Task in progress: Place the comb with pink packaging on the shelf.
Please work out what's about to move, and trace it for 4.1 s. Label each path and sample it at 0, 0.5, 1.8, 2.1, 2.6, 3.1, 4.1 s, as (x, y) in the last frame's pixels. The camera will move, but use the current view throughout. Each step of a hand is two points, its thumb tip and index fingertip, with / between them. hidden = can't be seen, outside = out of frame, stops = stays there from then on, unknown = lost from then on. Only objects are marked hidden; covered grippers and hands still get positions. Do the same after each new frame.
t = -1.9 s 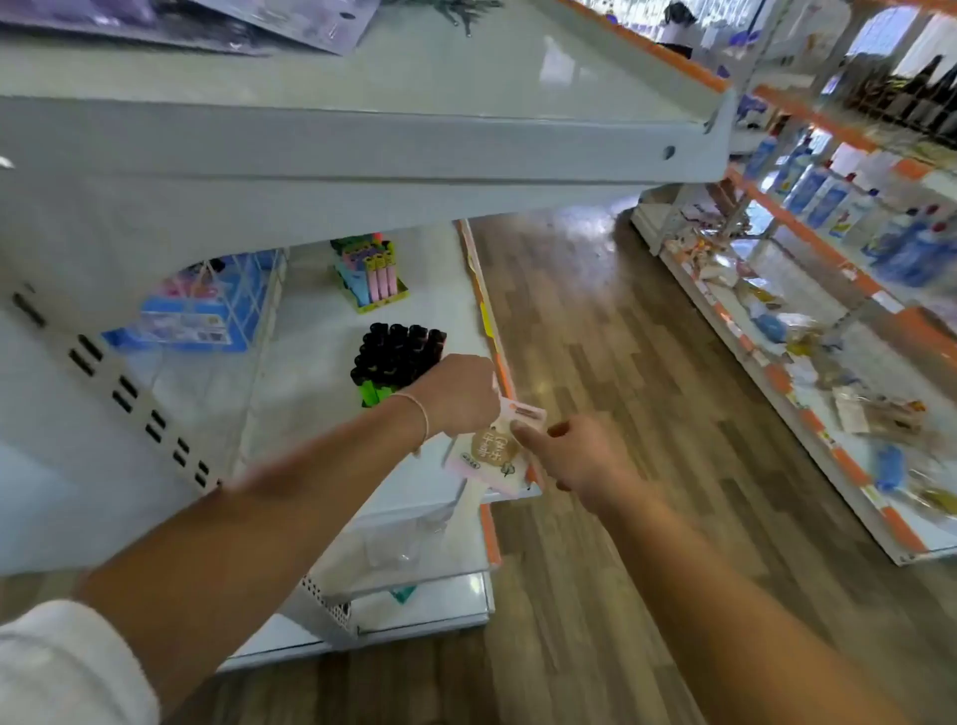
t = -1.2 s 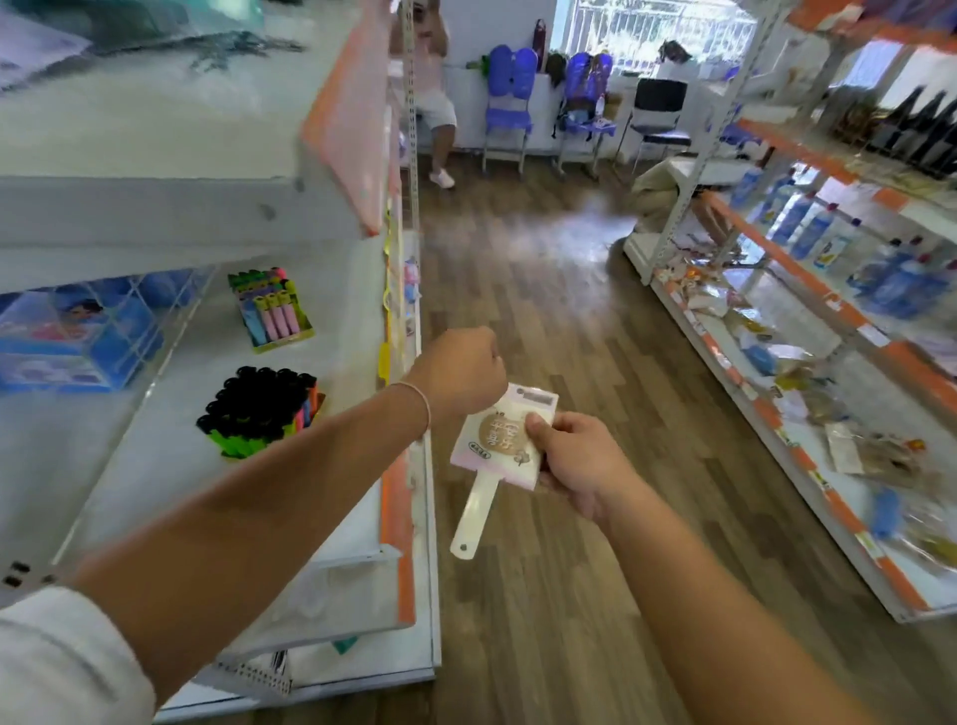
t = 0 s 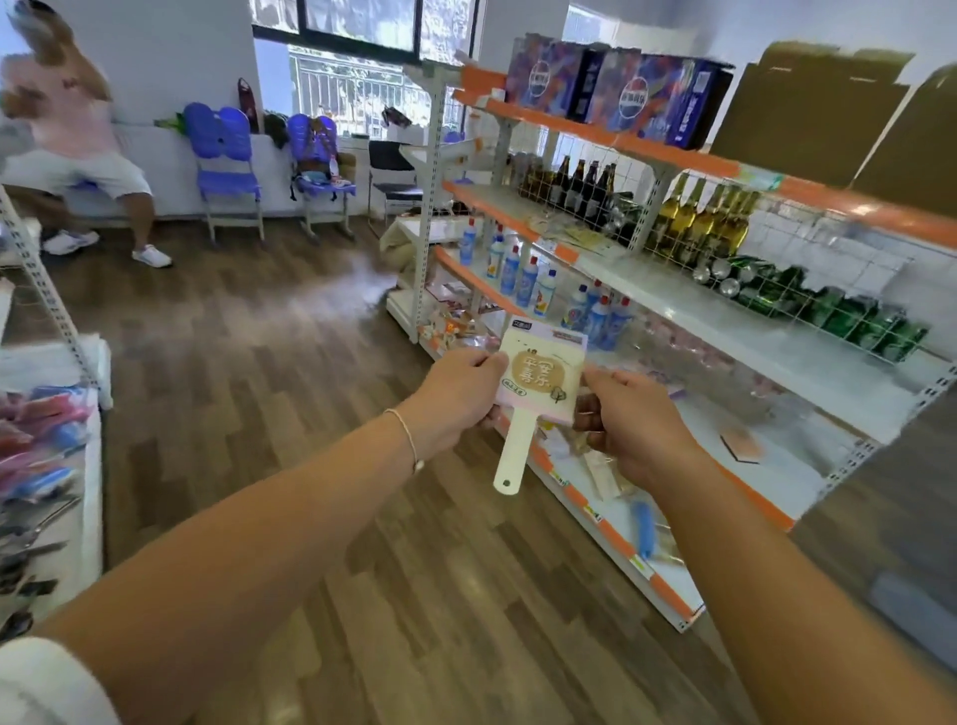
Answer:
cream comb in pink card packaging: (535, 381) (480, 293) (490, 202) (487, 182) (487, 187) (497, 180) (498, 203)
left hand: (501, 352)/(504, 382) (448, 262)/(458, 284) (488, 201)/(488, 185) (481, 179)/(481, 162) (484, 185)/(481, 170) (500, 176)/(491, 169) (495, 193)/(491, 191)
right hand: (587, 372)/(570, 386) (509, 277)/(498, 289) (501, 188)/(499, 195) (494, 169)/(493, 177) (492, 172)/(491, 178) (502, 163)/(502, 169) (503, 199)/(501, 199)

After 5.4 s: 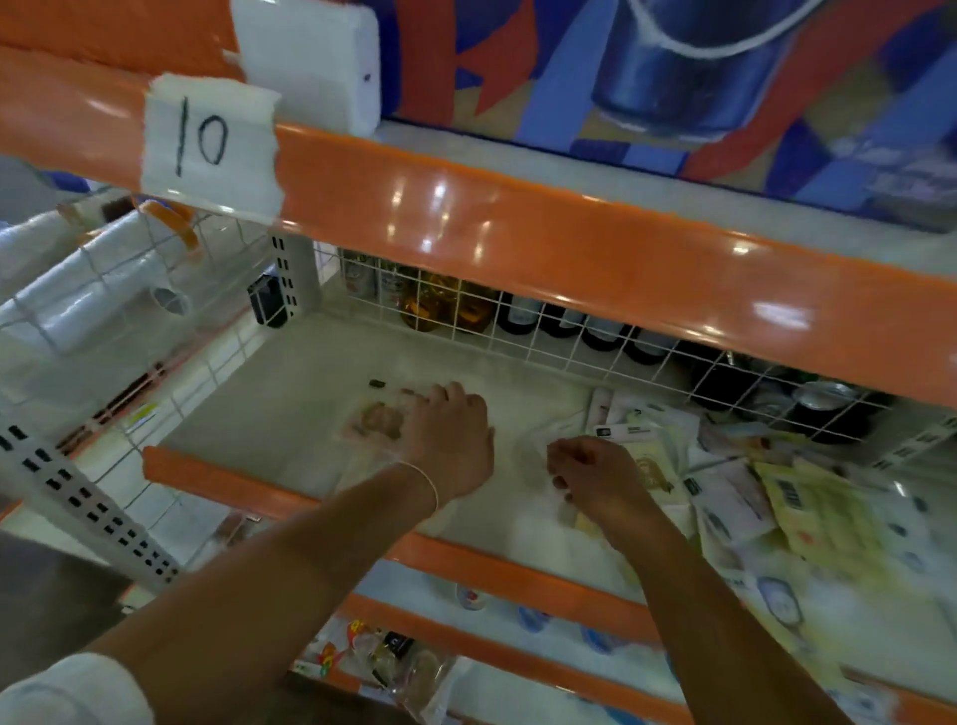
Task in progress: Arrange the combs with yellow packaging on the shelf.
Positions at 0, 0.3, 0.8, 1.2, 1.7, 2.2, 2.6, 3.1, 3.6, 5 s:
cream comb in pink card packaging: (649, 475) (642, 479) (643, 479) (593, 457) (414, 429) (387, 427) stops
oval comb in yellow packet: hidden (657, 471) (657, 471) (657, 471) (657, 471) (657, 471) (657, 471) (657, 471) (646, 489) (720, 475)
left hand: (489, 422)/(464, 402) (599, 465)/(584, 465) (614, 508)/(605, 499) (527, 470)/(520, 462) (348, 452)/(350, 430) (343, 443)/(341, 430) (480, 431)/(476, 425) (691, 477)/(681, 484) (670, 494)/(616, 455) (707, 456)/(716, 464)
right hand: (551, 451)/(544, 460) (658, 497)/(665, 496) (661, 544)/(697, 564) (615, 530)/(650, 547) (426, 490)/(459, 500) (393, 476)/(422, 475) (543, 463)/(548, 459) (758, 514)/(760, 495) (772, 526)/(766, 507) (739, 470)/(718, 486)

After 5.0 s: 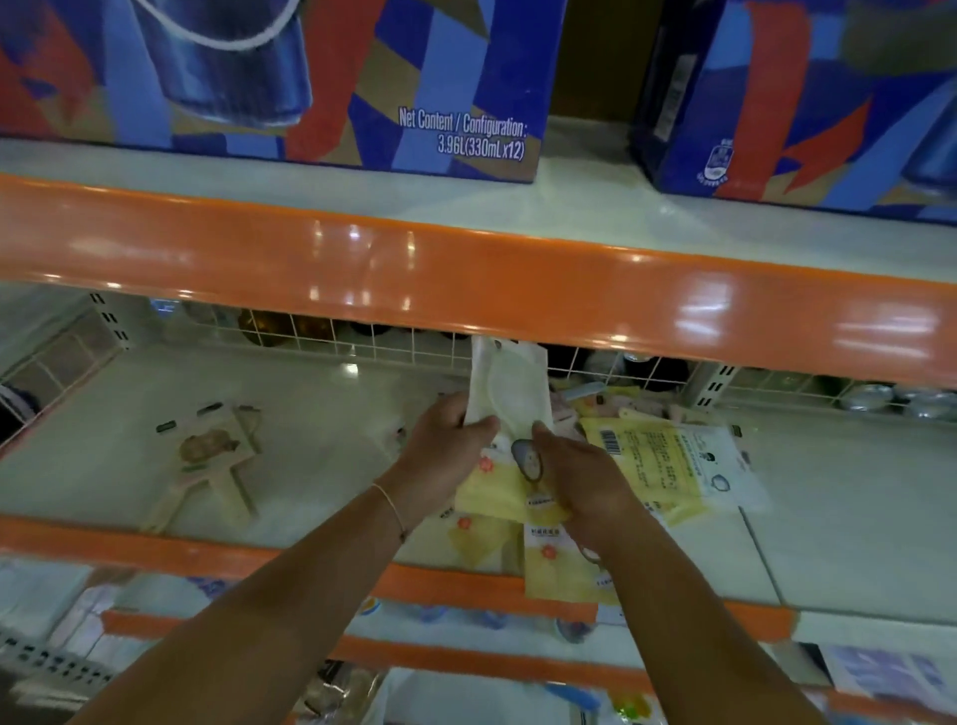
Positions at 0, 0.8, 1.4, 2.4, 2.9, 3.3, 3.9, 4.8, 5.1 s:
oval comb in yellow packet: (511, 433) (861, 520) (876, 527) (882, 536) (882, 536) (882, 536) (882, 536) hidden hidden
oval comb in yellow packet: (673, 463) (673, 463) (673, 463) (631, 439) (625, 437) (648, 466) (649, 509) (857, 513) (916, 538)
left hand: (493, 418)/(501, 424) (790, 495)/(766, 507) (800, 493)/(774, 491) (600, 473)/(590, 477) (588, 468)/(578, 482) (614, 426)/(601, 399) (649, 462)/(630, 457) (750, 471)/(740, 490) (787, 486)/(777, 505)
right hand: (531, 426)/(523, 445) (882, 538)/(878, 528) (901, 542)/(926, 511) (654, 485)/(680, 464) (689, 473)/(678, 445) (679, 475)/(669, 456) (718, 437)/(687, 409) (856, 510)/(848, 497) (929, 543)/(912, 522)

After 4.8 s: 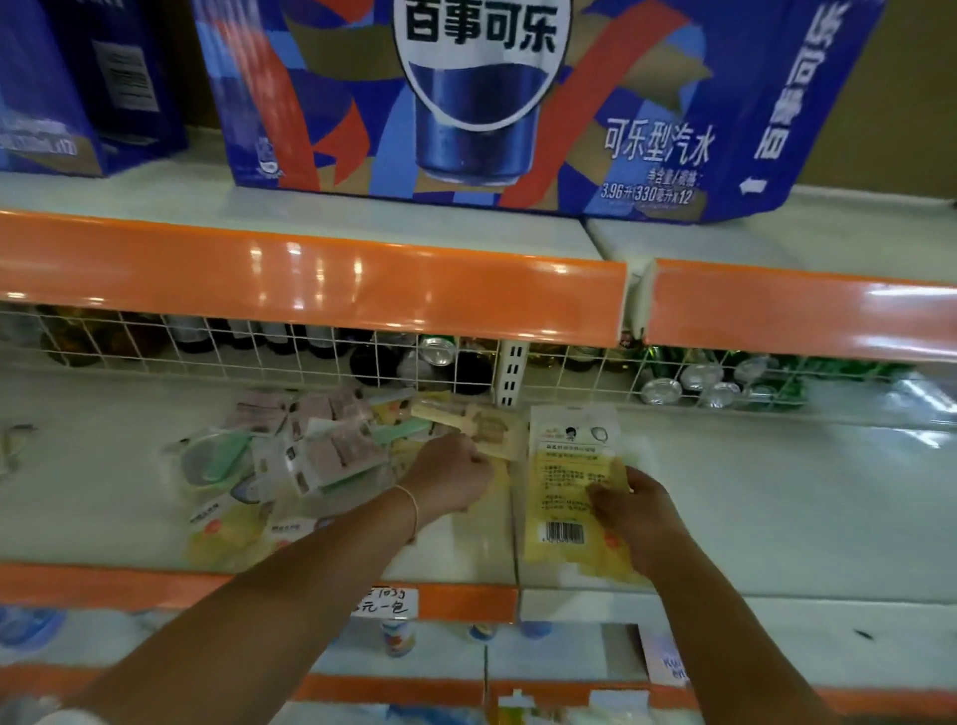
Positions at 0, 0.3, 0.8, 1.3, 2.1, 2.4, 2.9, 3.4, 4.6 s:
cream comb in pink card packaging: (486, 429) (486, 429) (486, 429) (480, 428) (480, 429) (404, 444) (201, 429) outside outside
green comb in pink card packaging: (335, 456) (335, 456) (335, 456) (335, 456) hidden hidden hidden hidden (300, 421)
oval comb in yellow packet: (576, 490) (636, 512) (635, 501) stops
left hand: (482, 457)/(481, 477) (517, 470)/(512, 488) (456, 462)/(459, 471) (416, 473)/(414, 467) (408, 443)/(408, 389) (353, 456)/(348, 428) (128, 448)/(135, 430) outside (171, 435)/(186, 420)
right hand: (591, 490)/(588, 478) (661, 518)/(655, 499) (549, 461)/(564, 445) (465, 466)/(477, 414) (470, 468)/(488, 397) (395, 491)/(397, 404) (179, 460)/(225, 376) (106, 467)/(139, 414) (271, 450)/(323, 421)

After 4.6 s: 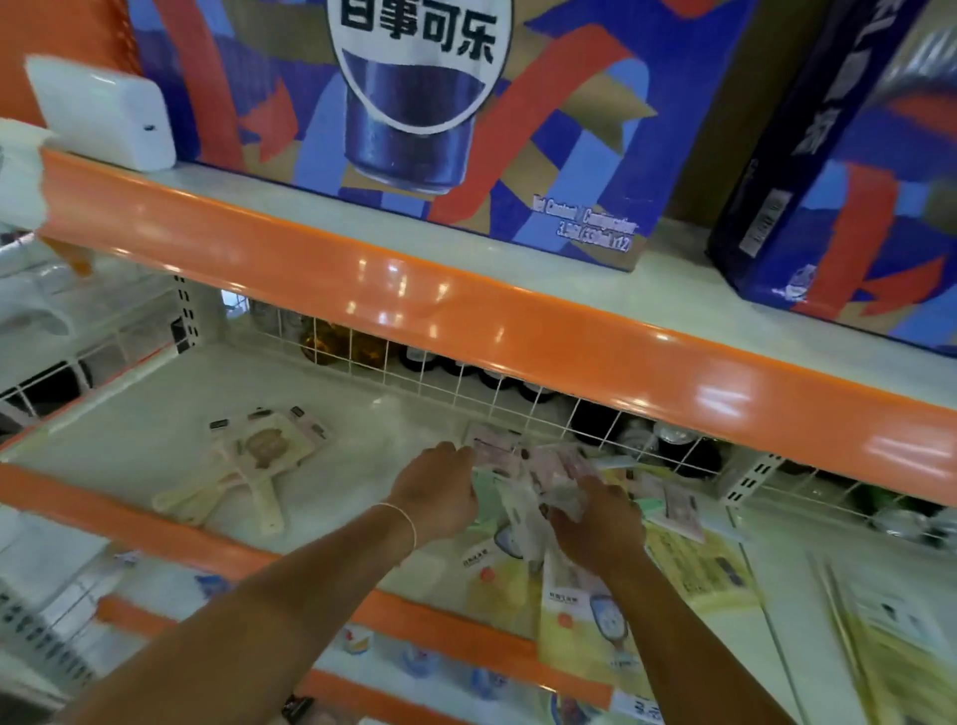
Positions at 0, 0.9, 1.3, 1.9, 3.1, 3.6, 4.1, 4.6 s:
green comb in pink card packaging: (556, 478) (599, 533) (585, 516) (369, 464) (265, 442) stops
green comb in pink card packaging: (493, 456) (493, 456) (493, 456) (493, 456) (491, 450) (486, 458) (484, 468) (392, 445)
left hand: (469, 475)/(470, 458) (561, 539)/(545, 524) (529, 545)/(514, 525) (287, 479)/(280, 496) (351, 452)/(353, 455) (402, 481)/(404, 475) (456, 454)/(446, 485) (342, 453)/(349, 468)
right hand: (544, 507)/(577, 483) (652, 564)/(650, 564) (623, 551)/(628, 564) (394, 498)/(399, 513) (439, 475)/(456, 468) (471, 516)/(490, 526) (513, 535)/(539, 547) (420, 511)/(439, 511)

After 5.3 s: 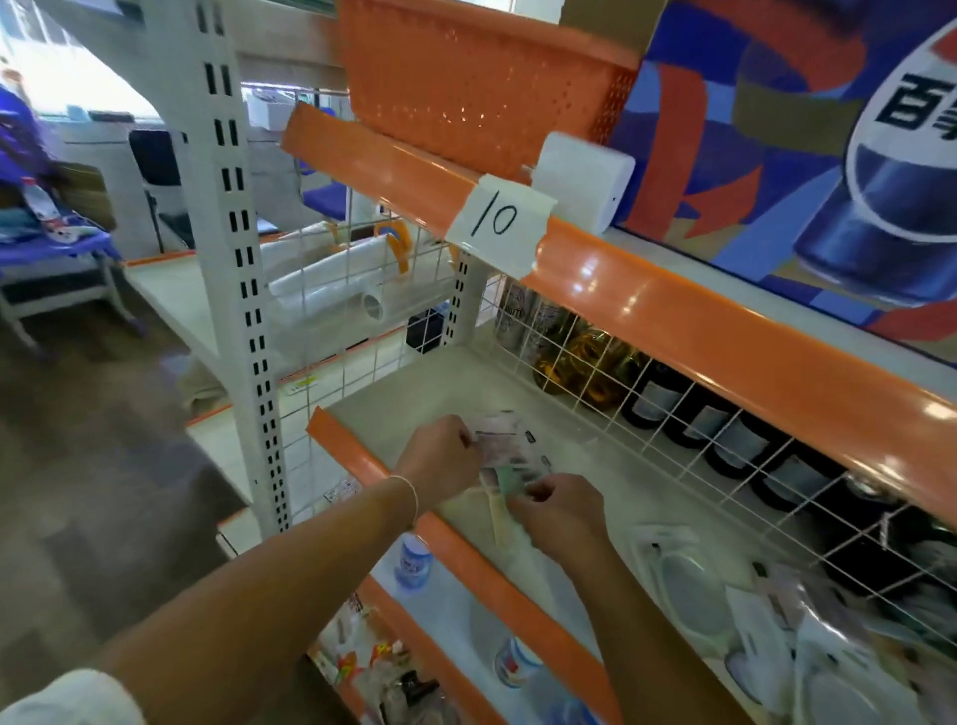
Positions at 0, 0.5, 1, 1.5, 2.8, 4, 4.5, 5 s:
pale blue comb in pink card packaging: (818, 606) (818, 606) (818, 606) (818, 606) (818, 606) (818, 606) (775, 620) (584, 493)
oval comb in yellow packet: (845, 695) (845, 695) outside outside outside outside outside hidden
left hand: (467, 444)/(470, 449) (625, 506)/(630, 516) (789, 685)/(786, 687) outside outside outside (777, 612)/(794, 654) (554, 458)/(558, 498)
right hand: (510, 496)/(522, 515) (690, 573)/(690, 559) (834, 723)/outside outside outside outside (861, 716)/outside (608, 560)/(625, 582)

